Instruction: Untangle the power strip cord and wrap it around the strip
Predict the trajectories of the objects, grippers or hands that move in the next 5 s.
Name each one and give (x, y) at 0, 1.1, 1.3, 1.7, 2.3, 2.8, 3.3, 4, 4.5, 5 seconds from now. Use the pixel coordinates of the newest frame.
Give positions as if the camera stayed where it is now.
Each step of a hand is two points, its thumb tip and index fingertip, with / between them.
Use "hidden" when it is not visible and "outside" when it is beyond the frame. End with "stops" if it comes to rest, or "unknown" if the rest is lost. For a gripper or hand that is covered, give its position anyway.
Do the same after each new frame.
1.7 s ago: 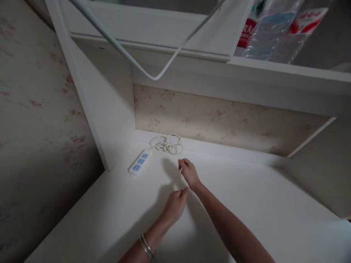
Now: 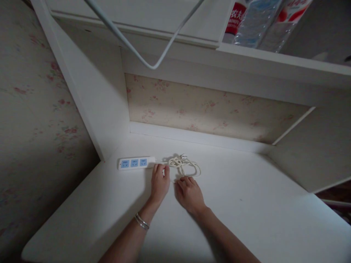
white power strip with cord: (135, 163) (142, 171) (142, 171) (142, 171) (141, 171) (139, 174) (145, 174) (145, 173) (147, 172) (149, 173)
left hand: (167, 166)/(169, 170) (181, 175)/(181, 178) (182, 178)/(182, 179) (181, 179)/(183, 180) (180, 178)/(182, 179) (180, 176)/(183, 177) (186, 180)/(187, 180) (173, 176)/(179, 172) (170, 180)/(179, 177) (174, 180)/(181, 177)
right hand: (179, 184)/(177, 185) (195, 178)/(191, 185) (194, 180)/(191, 186) (194, 184)/(192, 184) (194, 183)/(191, 183) (190, 188)/(187, 176) (192, 183)/(191, 182) (195, 180)/(194, 181) (196, 179)/(197, 181) (185, 191)/(180, 185)

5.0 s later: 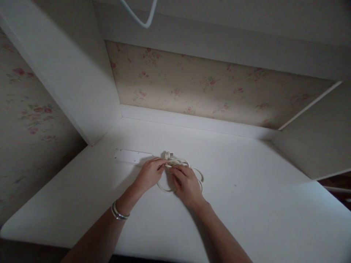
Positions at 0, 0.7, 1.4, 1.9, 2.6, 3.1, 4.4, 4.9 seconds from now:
white power strip with cord: (134, 157) (137, 156) (136, 155) (137, 154) (137, 154) (137, 154) (139, 155) (144, 153)
left hand: (163, 165)/(171, 162) (167, 164)/(171, 162) (167, 165)/(170, 158) (170, 164)/(172, 155) (170, 162)/(173, 159) (168, 160)/(169, 160) (142, 163)/(146, 150) unknown
right hand: (174, 176)/(168, 170) (180, 173)/(174, 169) (172, 177)/(174, 174) (182, 172)/(178, 169) (184, 172)/(178, 164) (180, 173)/(174, 166) (198, 158)/(199, 155) (195, 159)/(196, 153)

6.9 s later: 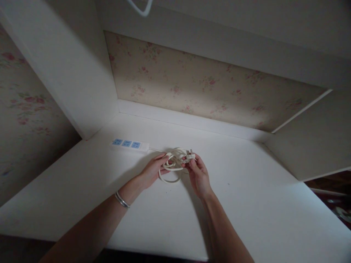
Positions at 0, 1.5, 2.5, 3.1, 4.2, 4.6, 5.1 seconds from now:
left hand: (171, 157)/(174, 156) (182, 169)/(179, 160) (175, 165)/(174, 158) (173, 162)/(173, 159) (172, 169)/(179, 165) (173, 166)/(176, 164) (172, 165)/(174, 165)

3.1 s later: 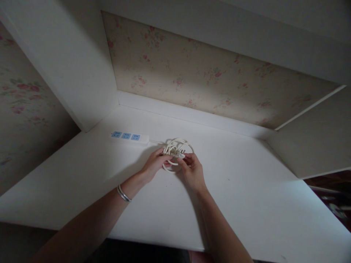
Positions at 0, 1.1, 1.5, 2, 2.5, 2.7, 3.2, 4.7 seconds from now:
left hand: (174, 156)/(174, 153) (172, 164)/(180, 159) (174, 160)/(177, 159) (173, 160)/(175, 159) (175, 161)/(177, 158) (174, 160)/(176, 159) (175, 158)/(174, 161) (172, 154)/(175, 158)

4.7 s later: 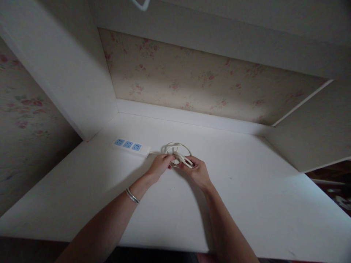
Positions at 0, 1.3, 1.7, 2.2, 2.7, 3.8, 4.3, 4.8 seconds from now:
left hand: (174, 157)/(177, 160) (178, 163)/(177, 160) (176, 163)/(181, 158) (176, 162)/(181, 160) (177, 162)/(180, 161) (175, 161)/(177, 161) (175, 161)/(177, 156) (175, 171)/(178, 170)
right hand: (180, 164)/(179, 161) (182, 164)/(183, 163) (181, 164)/(181, 162) (180, 164)/(182, 162) (181, 165)/(183, 161) (180, 162)/(182, 160) (186, 162)/(182, 158) (189, 155)/(189, 154)

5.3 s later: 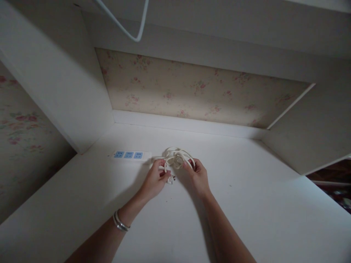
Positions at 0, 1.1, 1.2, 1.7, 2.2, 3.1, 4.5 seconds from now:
white power strip with cord: (132, 156) (133, 156) (133, 157) (131, 157) (125, 159) (124, 158) (124, 162)
left hand: (171, 173)/(166, 164) (165, 170)/(171, 163) (165, 170)/(171, 162) (166, 172)/(174, 167) (168, 173)/(174, 170) (168, 177)/(177, 174) (174, 185)/(178, 178)
right hand: (185, 163)/(186, 163) (181, 170)/(180, 161) (180, 170)/(180, 162) (177, 177)/(176, 168) unknown

